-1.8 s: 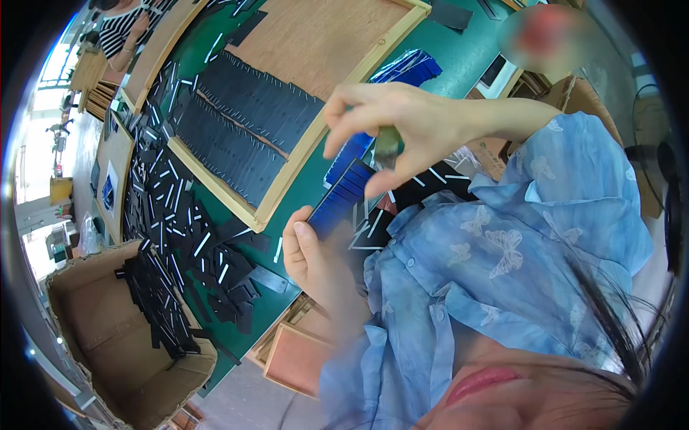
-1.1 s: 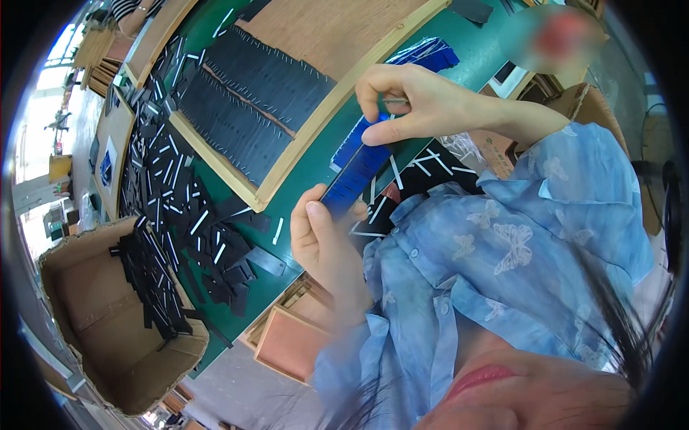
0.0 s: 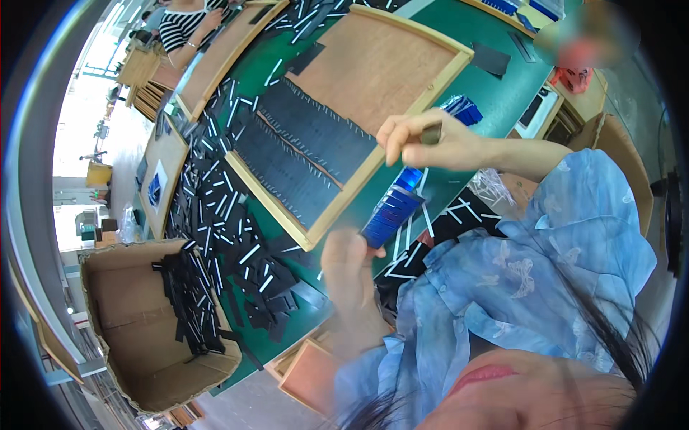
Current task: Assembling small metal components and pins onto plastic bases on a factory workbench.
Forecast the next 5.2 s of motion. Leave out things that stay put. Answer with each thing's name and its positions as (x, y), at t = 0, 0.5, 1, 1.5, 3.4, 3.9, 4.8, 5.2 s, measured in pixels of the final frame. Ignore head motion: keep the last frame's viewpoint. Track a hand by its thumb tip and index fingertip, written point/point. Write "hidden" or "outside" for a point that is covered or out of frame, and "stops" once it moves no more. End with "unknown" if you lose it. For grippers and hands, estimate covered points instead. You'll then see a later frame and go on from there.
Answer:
small blade with green taped handle: (430, 134) hidden hidden hidden (391, 241) (411, 210) (436, 171) (447, 193)
black strip with blue cells attached: (392, 216) hidden outside (308, 61) (315, 56) stops
black backing strip: hidden hidden hidden hidden (358, 253) (344, 241) (334, 249) (379, 214)
blue cell strip with metal tabs: (395, 193) (395, 193) (395, 193) (395, 193) (395, 193) (395, 193) (395, 193) (389, 224)
left hand: (359, 238)/(363, 230) (334, 255)/(311, 246) (350, 256)/(329, 251) (356, 253)/(342, 243) (347, 266)/(346, 237) (318, 259)/(323, 240) (300, 283)/(315, 257) (315, 260)/(354, 223)

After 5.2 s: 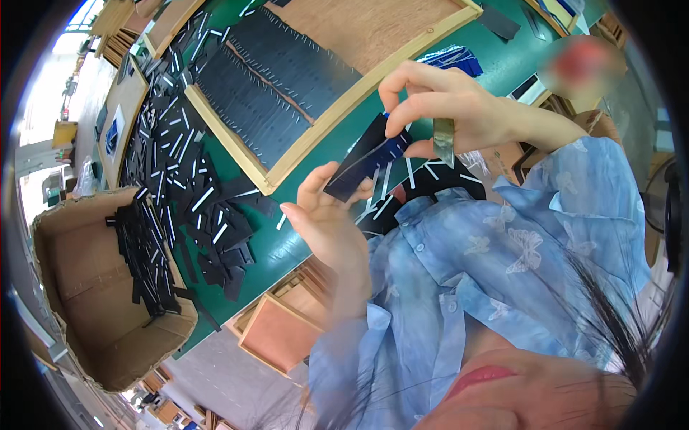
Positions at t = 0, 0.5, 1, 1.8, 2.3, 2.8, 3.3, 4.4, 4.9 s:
small blade with green taped handle: (444, 140) (451, 139) (452, 137) (456, 139) (457, 140) (446, 132) (437, 144) (386, 123) (439, 73)
black backing strip: (358, 155) (362, 155) (365, 154) (370, 154) (371, 154) (379, 157) (378, 163) (377, 183) (359, 151)
blue cell strip with metal tabs: (369, 168) (373, 170) (376, 169) (380, 168) (381, 167) (381, 164) (377, 168) (377, 187) (361, 155)
left hand: (277, 207)/(326, 165) (275, 207)/(324, 166) (282, 206)/(335, 165) (287, 203)/(338, 164) (289, 204)/(340, 164) (340, 178)/(347, 162) (329, 178)/(341, 164) (350, 187)/(352, 170) (325, 168)/(323, 167)
right hand: (417, 149)/(401, 133) (427, 152)/(408, 138) (427, 152)/(407, 134) (431, 156)/(412, 133) (432, 156)/(413, 136) (424, 157)/(407, 137) (421, 163)/(409, 141) (386, 163)/(373, 122) (402, 109)/(394, 100)

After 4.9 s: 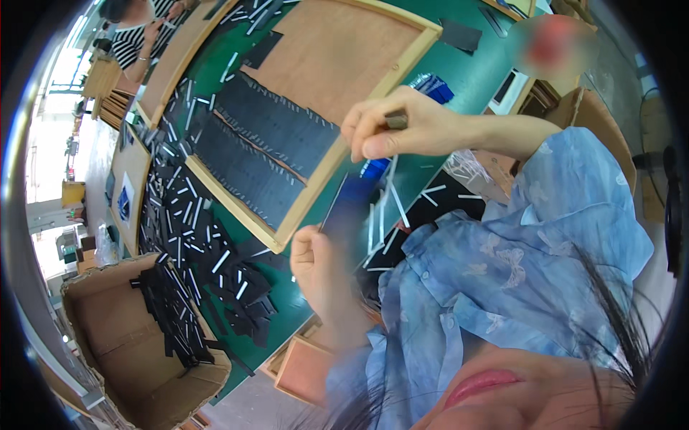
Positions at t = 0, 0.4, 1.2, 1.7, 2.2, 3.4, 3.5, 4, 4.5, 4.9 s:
small blade with green taped handle: (396, 121) hidden hidden hidden hidden (336, 195) (336, 209) (369, 148) (412, 170) (393, 152)
black backing strip: (346, 206) (265, 62) (259, 58) (258, 58) (265, 48) stops
blue cell strip with metal tabs: (349, 209) (265, 62) hidden hidden hidden hidden hidden hidden hidden hidden
black backing strip: hidden hidden hidden hidden hidden (290, 232) (309, 235) (328, 237) (327, 225) (313, 243)
left hand: (318, 228)/(317, 227) (321, 253)/(299, 238) (326, 260)/(311, 248) (326, 260)/(312, 248) (245, 297)/(231, 301) (281, 269)/(278, 264) (298, 270)/(293, 257) (308, 247)/(309, 230) (298, 252)/(299, 236) (289, 271)/(285, 253)
right hand: (370, 167)/(361, 159) (289, 66)/(276, 54) (279, 50)/(264, 44) (278, 51)/(265, 46) (284, 47)/(272, 40) (317, 217)/(295, 198) (322, 233)/(308, 213) (367, 234)/(365, 227) (405, 186)/(394, 176) (391, 167)/(374, 156)

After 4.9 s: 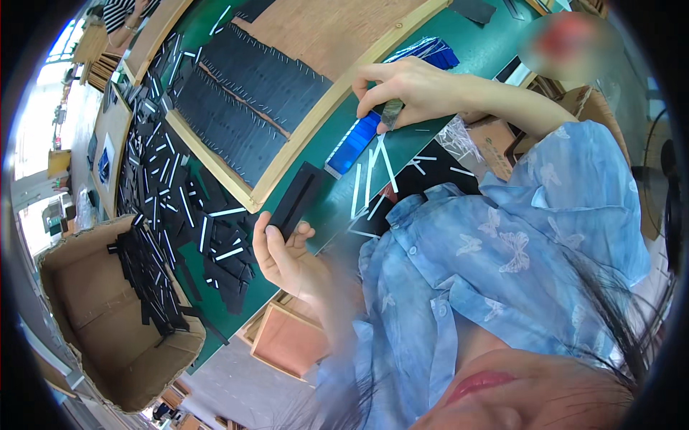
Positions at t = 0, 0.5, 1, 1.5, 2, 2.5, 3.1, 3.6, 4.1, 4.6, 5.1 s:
small blade with green taped handle: (391, 113) (425, 150) (420, 149) (412, 148) (401, 164) (396, 132) (384, 115) (307, 32) hidden hidden hidden
black backing strip: (295, 202) (316, 184) (333, 175) (350, 173) (354, 176) (352, 178) (338, 180) (252, 43) (250, 2) (256, 1) outside
blue cell strip with metal tabs: (353, 144) (360, 179) (351, 177) (355, 175) (347, 181) (348, 182) (338, 184) (269, 62) hidden hidden hidden
left hand: (267, 231)/(264, 212) (256, 226)/(290, 191) (265, 227)/(310, 182) (319, 195)/(320, 181) (304, 198)/(311, 184) (303, 203)/(311, 186) (302, 202)/(300, 193) (285, 214)/(272, 183) (302, 226)/(275, 217) (307, 212)/(282, 203) (213, 246)/(197, 245)
right hand: (387, 128)/(369, 114) (400, 138)/(384, 140) (395, 156)/(374, 143) (391, 165)/(375, 149) (392, 175)/(375, 157) (380, 174)/(364, 136) (367, 160)/(370, 149) (300, 71)/(281, 56) (279, 6)/outside (276, 0)/outside outside

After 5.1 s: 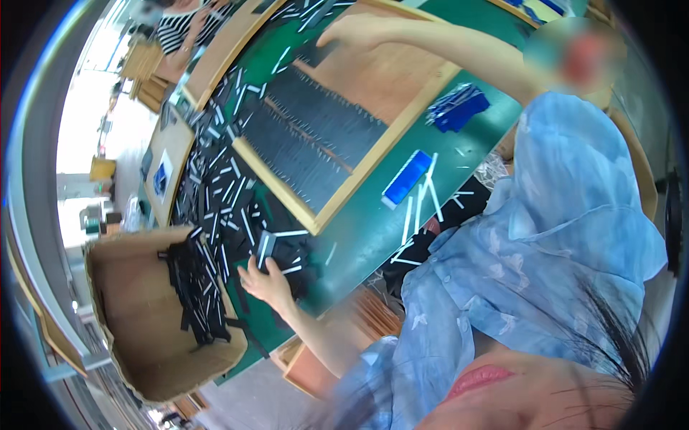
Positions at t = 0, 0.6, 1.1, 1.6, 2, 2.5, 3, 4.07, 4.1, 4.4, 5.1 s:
small blade with green taped handle: hidden (370, 186) (405, 135) (426, 142) (438, 146) (461, 174) (461, 167) (445, 176) (445, 176) (445, 179) (403, 151)
black backing strip: hidden (345, 210) (364, 208) (357, 219) (348, 221) (353, 211) (391, 191) (409, 187) (410, 186) (402, 193) (400, 204)
blue cell strip with metal tabs: (407, 178) (407, 178) (407, 178) (407, 178) (407, 178) (407, 178) (402, 198) (403, 193) (404, 193) (398, 198) (396, 211)
left hand: (267, 260)/(252, 258) (363, 209)/(355, 199) (335, 221)/(339, 201) (326, 242)/(322, 228) (322, 252)/(325, 233) (312, 248)/(332, 221) (330, 233)/(368, 201) unknown
right hand: (346, 43)/(320, 39) (362, 212)/(359, 197) (405, 206)/(396, 199) (456, 218)/(444, 219) (436, 163)/(418, 150) (441, 159)/(430, 159) (442, 176)/(423, 164) (437, 186)/(423, 171) (437, 185)/(424, 171) (436, 191)/(420, 176) (400, 193)/(400, 155)

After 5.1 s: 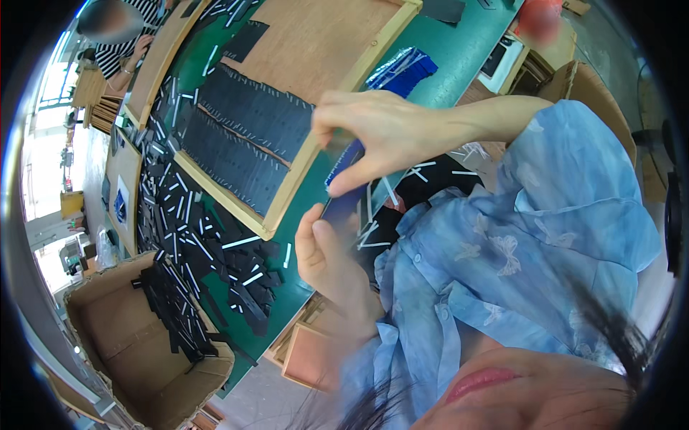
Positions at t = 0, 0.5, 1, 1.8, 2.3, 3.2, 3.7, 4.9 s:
small blade with green taped handle: (340, 141) (371, 118) (268, 30) (283, 19) (311, 41) (308, 140) (318, 103) (383, 128)
black backing strip: (340, 205) (338, 194) (252, 44) (254, 35) stops
left hand: (314, 222)/(318, 205) (304, 208)/(309, 200) (319, 232)/(290, 222) (252, 277)/(237, 285) (256, 276)/(243, 283) (293, 239)/(281, 224) (308, 223)/(297, 206) (273, 267)/(274, 246)
right hand: (342, 189)/(339, 145) (348, 167)/(319, 148) (272, 40)/(258, 35) (283, 29)/(269, 24) (303, 60)/(281, 49) (322, 217)/(312, 231) (327, 211)/(304, 204) (384, 145)/(359, 133)

